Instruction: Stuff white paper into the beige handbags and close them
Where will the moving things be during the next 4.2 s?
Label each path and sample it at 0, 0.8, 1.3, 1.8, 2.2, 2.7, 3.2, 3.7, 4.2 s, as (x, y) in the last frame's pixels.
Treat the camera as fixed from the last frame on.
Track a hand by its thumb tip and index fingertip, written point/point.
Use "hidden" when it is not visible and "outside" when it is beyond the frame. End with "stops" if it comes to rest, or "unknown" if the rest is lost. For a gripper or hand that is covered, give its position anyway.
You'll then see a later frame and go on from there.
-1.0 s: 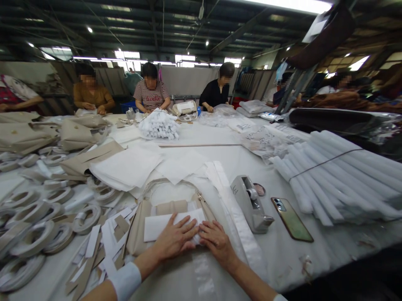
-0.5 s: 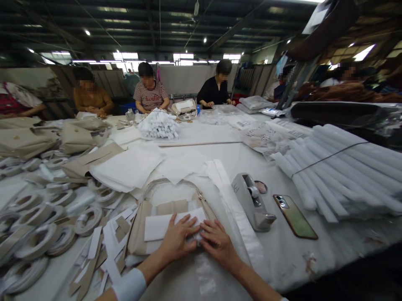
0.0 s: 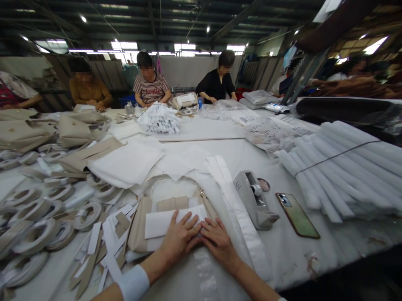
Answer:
translucent white wrapping strip: (205, 271) (211, 271) (210, 290) (203, 233) (200, 227) (198, 212) (197, 210) (199, 212) (202, 229)
left hand: (201, 240)/(204, 225) (199, 241)/(203, 229) (200, 248)/(205, 237) (198, 249)/(204, 240) (203, 238)/(202, 228) (193, 232)/(202, 218) (207, 259)/(209, 222) (206, 249)/(204, 215) (204, 244)/(202, 216)
right hand: (206, 237)/(200, 233) (216, 260)/(205, 259) (222, 282)/(209, 283) (204, 224)/(202, 229) (203, 222)/(202, 225) (202, 214)/(204, 219) (202, 213)/(204, 220) (204, 211)/(206, 220) (201, 214)/(192, 209)

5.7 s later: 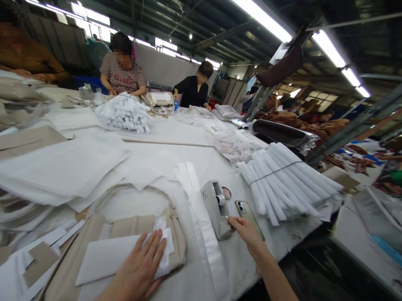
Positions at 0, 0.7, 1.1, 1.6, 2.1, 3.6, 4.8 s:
translucent white wrapping strip: (163, 236) (164, 236) (162, 231) (159, 226) (158, 223) (161, 248) (156, 235)
piece of clear tape: (225, 216) hidden hidden (162, 216) (157, 221) hidden hidden
left hand: (155, 272)/(167, 240) (155, 273)/(167, 241) (157, 273)/(166, 238) (163, 272)/(164, 235) (163, 260)/(163, 233) (163, 272)/(168, 234) (108, 297)/(119, 247)
right hand: (228, 216)/(228, 222) (236, 240)/(235, 247) (235, 248)/(236, 254) (165, 210)/(168, 216) (158, 214)/(158, 213) (158, 214)/(155, 211) (121, 279)/(114, 251)

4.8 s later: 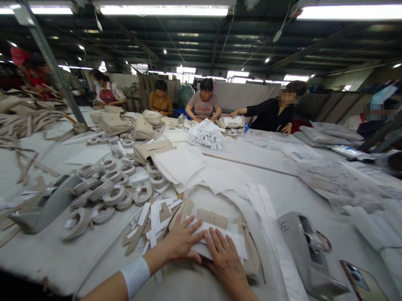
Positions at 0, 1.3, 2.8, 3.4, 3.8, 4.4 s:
beige handbag with white paper on its flap: (214, 238) (215, 241) (217, 210) (219, 214) (220, 212) (217, 231)
translucent white wrapping strip: (236, 238) (245, 248) (244, 208) (244, 212) (244, 210) (244, 236)
translucent white wrapping strip: hidden hidden (261, 261) (209, 273) (206, 252) (202, 220)
left hand: (200, 262)/(206, 232) (203, 254)/(215, 243) (206, 228)/(213, 210) (205, 233)/(214, 213) (205, 233)/(215, 213) (207, 247)/(215, 238)
right hand: (204, 258)/(204, 233) (248, 247)/(245, 232) (251, 278)/(249, 291) (200, 242)/(195, 230) unknown

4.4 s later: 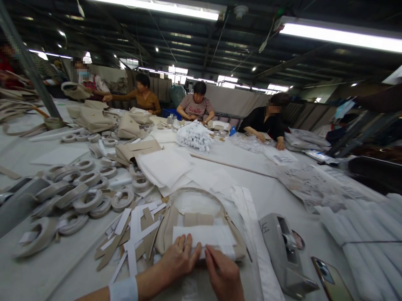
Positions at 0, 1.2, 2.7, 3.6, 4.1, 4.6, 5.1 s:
translucent white wrapping strip: (187, 224) hidden (186, 215) (190, 231) (189, 233) (188, 244) (187, 253)
left hand: (190, 254)/(199, 243) (204, 253)/(207, 242) (202, 254)/(203, 245) (204, 261)/(206, 246) (190, 261)/(193, 254) (190, 262)/(195, 254) (181, 259)/(188, 241)

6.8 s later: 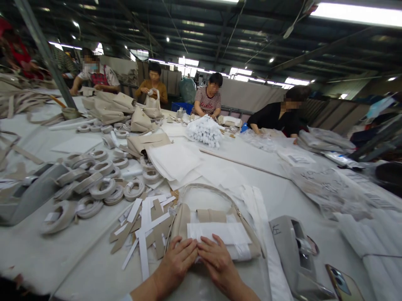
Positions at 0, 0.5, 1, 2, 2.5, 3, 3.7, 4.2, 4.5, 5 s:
translucent white wrapping strip: (200, 280) (199, 240) (198, 217) (196, 245) (198, 258) (205, 295) stops
left hand: (192, 256)/(199, 250) (191, 254)/(194, 245) (192, 254)/(197, 248) (193, 254)/(199, 249) (192, 256)/(202, 248) (187, 264)/(201, 252) (197, 260)/(200, 249) (196, 259)/(202, 248) (193, 258)/(200, 248) (190, 254)/(199, 248)
right hand: (203, 256)/(195, 251) (207, 239)/(204, 244) (204, 205)/(202, 209) (207, 259)/(200, 255) (207, 275)/(199, 267) (196, 255)/(196, 237) (196, 257)/(195, 239) (199, 254)/(195, 239) (202, 258)/(198, 240) (213, 285)/(201, 281)

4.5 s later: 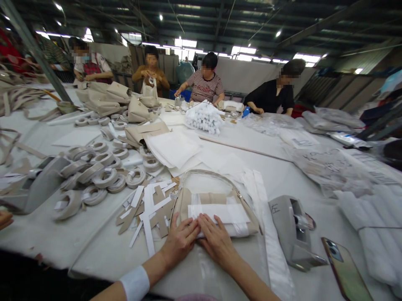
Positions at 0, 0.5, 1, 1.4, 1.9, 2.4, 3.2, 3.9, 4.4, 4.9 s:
beige handbag with white paper on its flap: (215, 213) (215, 213) (215, 213) (215, 213) (217, 226) (217, 224) (218, 228) stops
translucent white wrapping strip: (206, 269) (205, 267) (187, 266) (184, 275) (185, 244) (196, 233) (186, 260) (176, 269) (181, 241) (187, 226)
left hand: (195, 236)/(202, 227) (193, 233)/(201, 227) (192, 230)/(199, 225) (190, 232)/(197, 227) (188, 244)/(196, 234) (190, 232)/(196, 226) (194, 237)/(199, 226) (189, 247)/(198, 228) (187, 240)/(194, 231) (186, 228)/(189, 225)
right hand: (204, 235)/(199, 220) (214, 258)/(203, 255) (201, 258)/(187, 250) (198, 268)/(185, 262) (192, 236)/(184, 234) (199, 230)/(193, 226) (194, 258)/(188, 258) (179, 284)/(182, 274) (188, 233)/(182, 232) (194, 220)/(192, 226)

